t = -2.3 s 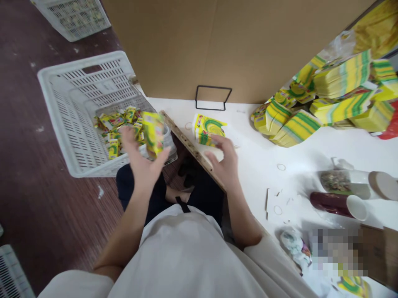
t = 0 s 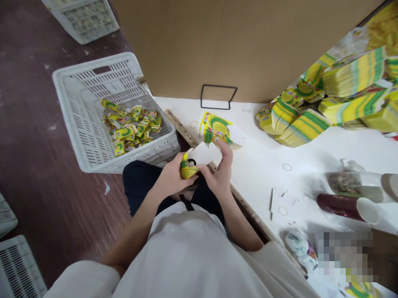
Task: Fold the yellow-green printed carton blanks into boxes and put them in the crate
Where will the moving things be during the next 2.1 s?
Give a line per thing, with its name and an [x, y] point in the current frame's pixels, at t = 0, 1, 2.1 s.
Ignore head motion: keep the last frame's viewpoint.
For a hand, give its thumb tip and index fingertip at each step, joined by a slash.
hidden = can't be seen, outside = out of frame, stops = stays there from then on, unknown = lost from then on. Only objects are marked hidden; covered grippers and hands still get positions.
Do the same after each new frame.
yellow-green printed carton: [216, 128] [216, 128] [189, 144]
left hand: [196, 177]/[192, 155] [190, 177]/[191, 158] [185, 156]/[186, 142]
right hand: [196, 165]/[205, 144] [196, 174]/[190, 166] [200, 155]/[210, 142]

